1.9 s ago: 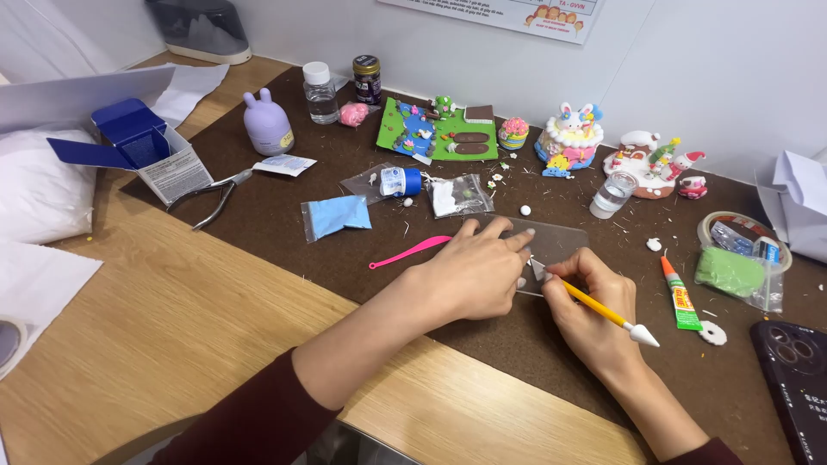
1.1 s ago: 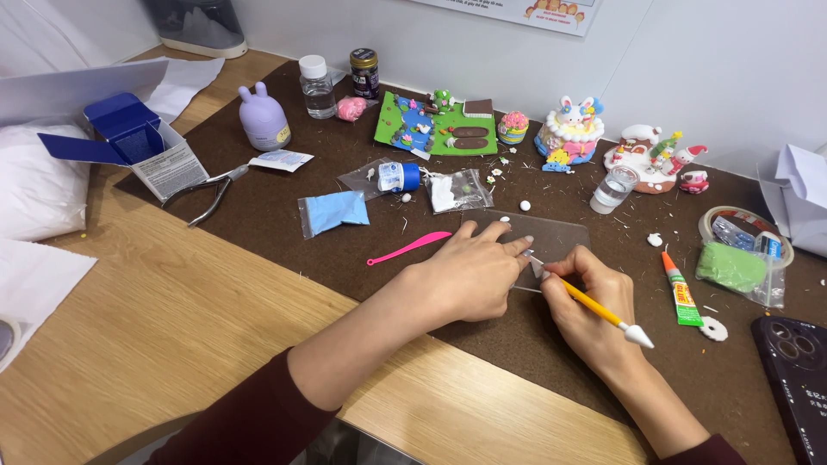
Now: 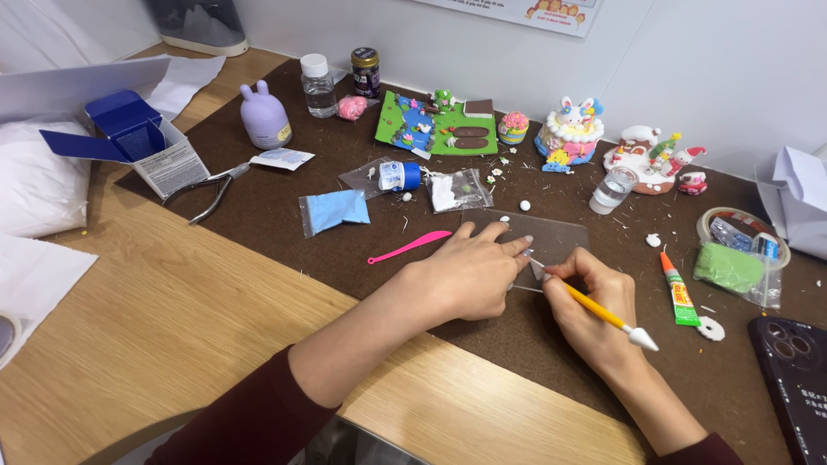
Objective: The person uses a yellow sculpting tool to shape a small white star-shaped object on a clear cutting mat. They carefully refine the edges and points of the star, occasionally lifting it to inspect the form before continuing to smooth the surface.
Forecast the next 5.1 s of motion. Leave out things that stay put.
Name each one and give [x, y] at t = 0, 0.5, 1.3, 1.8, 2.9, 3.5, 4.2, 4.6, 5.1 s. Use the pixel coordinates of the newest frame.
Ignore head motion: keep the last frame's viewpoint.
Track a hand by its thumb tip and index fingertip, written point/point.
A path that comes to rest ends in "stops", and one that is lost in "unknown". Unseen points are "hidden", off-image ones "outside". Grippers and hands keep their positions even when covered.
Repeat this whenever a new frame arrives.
yellow sculpting tool with white tips: [592, 304] [597, 303] [611, 290] [616, 289] [621, 291] [621, 289] [625, 291] [627, 289] [623, 283]
left hand: [494, 285]/[520, 262] [493, 257]/[521, 244] [485, 255]/[526, 252] [486, 254]/[527, 253] [487, 255]/[527, 254] [497, 260]/[532, 245] [515, 253]/[514, 243] [517, 254]/[516, 245] [533, 249]/[540, 239]
right hand: [557, 279]/[549, 276] [556, 282]/[554, 273] [564, 273]/[558, 267] [568, 275]/[560, 267] [572, 275]/[564, 271] [573, 271]/[565, 266] [572, 271]/[566, 262] [575, 266]/[570, 254] [573, 246]/[564, 239]

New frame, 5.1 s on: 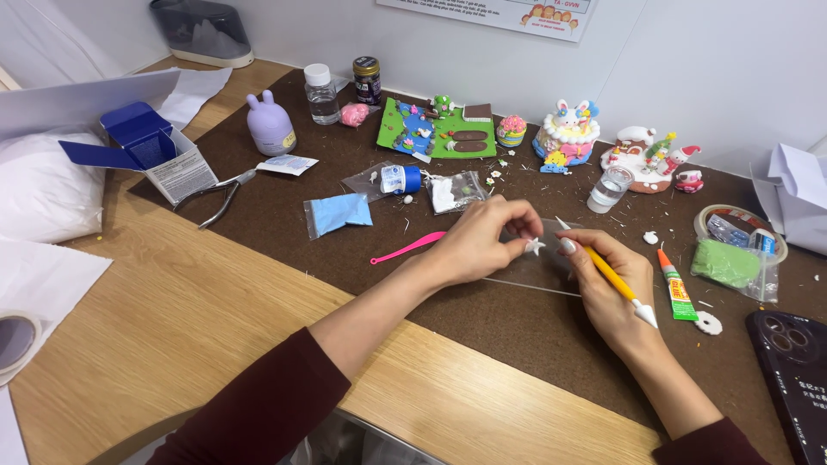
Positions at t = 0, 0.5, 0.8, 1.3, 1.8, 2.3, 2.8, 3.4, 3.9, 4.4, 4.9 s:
small white clay star: [535, 245] [553, 241] [546, 243] [540, 218] [558, 236] [562, 241] [561, 246] [562, 247] [561, 245] [560, 256] [568, 252]
left hand: [530, 247]/[536, 237] [546, 242]/[550, 235] [549, 230]/[551, 229] [532, 218]/[543, 198] [551, 237]/[560, 212] [552, 241]/[563, 222] [551, 245]/[560, 239] [549, 242]/[554, 241] [549, 245]/[554, 245] [557, 252]/[552, 260] [564, 246]/[555, 269]
right hand: [569, 244]/[560, 237] [560, 248]/[554, 246] [558, 244]/[546, 248] [615, 275]/[583, 236] [563, 247]/[560, 239] [568, 256]/[570, 246] [571, 256]/[569, 252] [568, 257]/[570, 248] [571, 260]/[565, 255] [574, 259]/[567, 245] [584, 248]/[577, 245]

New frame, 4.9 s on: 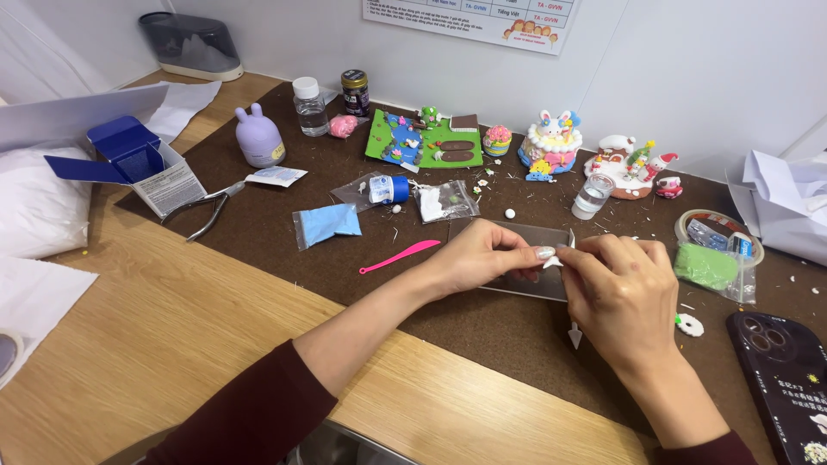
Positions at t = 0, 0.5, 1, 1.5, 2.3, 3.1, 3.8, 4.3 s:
left hand: [548, 253]/[540, 276] [540, 266]/[538, 265] [540, 262]/[537, 265] [541, 261]/[536, 269] [532, 263]/[536, 264] [535, 266]/[528, 262] stops
right hand: [567, 255]/[561, 253] [557, 264]/[549, 265] [553, 266]/[550, 263] [555, 264]/[552, 261] [556, 259]/[553, 254] [558, 268]/[554, 272] [555, 275]/[550, 276] [552, 271]/[549, 269]

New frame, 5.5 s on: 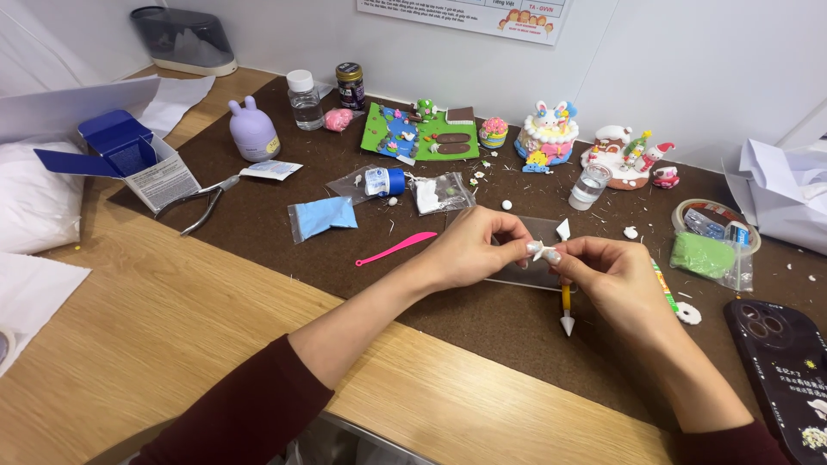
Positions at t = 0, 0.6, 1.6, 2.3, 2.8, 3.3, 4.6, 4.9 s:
left hand: [527, 249]/[530, 260] [535, 241]/[527, 263] [537, 244]/[536, 260] [538, 254]/[541, 260] [535, 253]/[539, 260] [536, 244]/[541, 256] [542, 260]/[534, 269] [539, 261]/[536, 269]
right hand: [552, 258]/[548, 255] [556, 255]/[553, 251] [556, 253]/[548, 254] [553, 251]/[548, 252] [567, 235]/[555, 248] [559, 248]/[556, 251] [559, 252]/[556, 263] [551, 254]/[552, 270]

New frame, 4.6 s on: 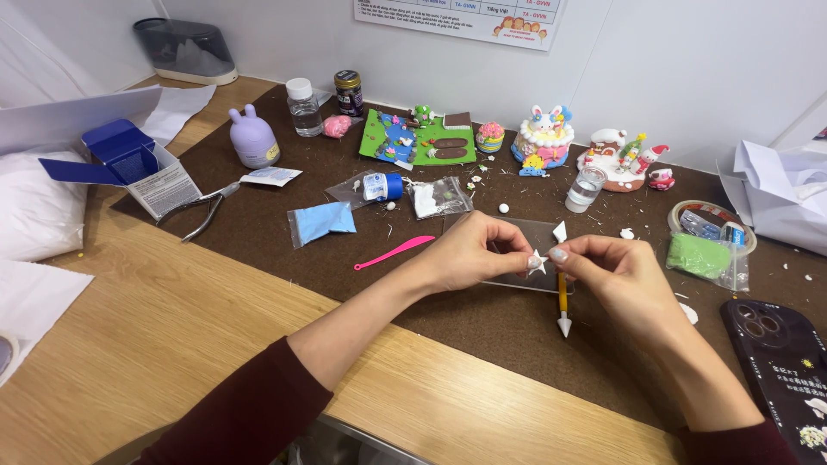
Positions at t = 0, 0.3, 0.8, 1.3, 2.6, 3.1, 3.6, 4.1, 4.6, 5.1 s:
small white clay star: [538, 262] [539, 263] [538, 263] [539, 237] [543, 244] [545, 243] [547, 243] [544, 243] [544, 243] [543, 252]
left hand: [537, 262]/[530, 271] [535, 263]/[532, 271] [535, 264]/[532, 272] [526, 237]/[534, 237] [532, 237]/[535, 233] [530, 238]/[536, 240] [534, 238]/[537, 236] [532, 236]/[534, 235] [531, 241]/[534, 244] [534, 247]/[534, 251]
right hand: [555, 254]/[552, 265] [547, 256]/[548, 272] [550, 258]/[549, 268] [555, 271]/[546, 265] [558, 244]/[550, 247] [559, 246]/[555, 248] [551, 250]/[551, 248] [552, 247]/[550, 246] [559, 249]/[557, 236] [559, 253]/[556, 249]

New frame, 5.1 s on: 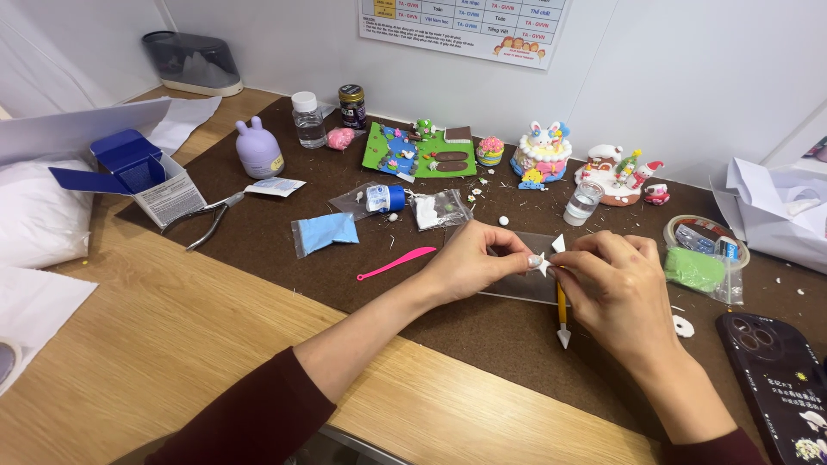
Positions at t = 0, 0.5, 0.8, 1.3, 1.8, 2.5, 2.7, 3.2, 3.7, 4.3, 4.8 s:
small white clay star: [543, 265] [543, 266] [544, 265] [527, 256] [499, 255] [516, 271] stops
left hand: [534, 260]/[534, 264] [532, 262]/[534, 265] [530, 264]/[536, 263] [516, 250]/[521, 252] [492, 252]/[489, 251] [504, 259]/[501, 255] [506, 257]/[505, 254] [508, 261]/[510, 260] [501, 257]/[499, 256] [456, 233]/[459, 230] [487, 243]/[485, 241]
right hand: [559, 266]/[555, 262] [556, 270]/[551, 264] [559, 266]/[556, 265] [550, 259]/[545, 243] [546, 254]/[545, 241] [571, 277]/[570, 261] [572, 276]/[571, 249] [584, 288]/[577, 261] [575, 281]/[572, 265] [574, 284]/[570, 277] [572, 286]/[570, 280]

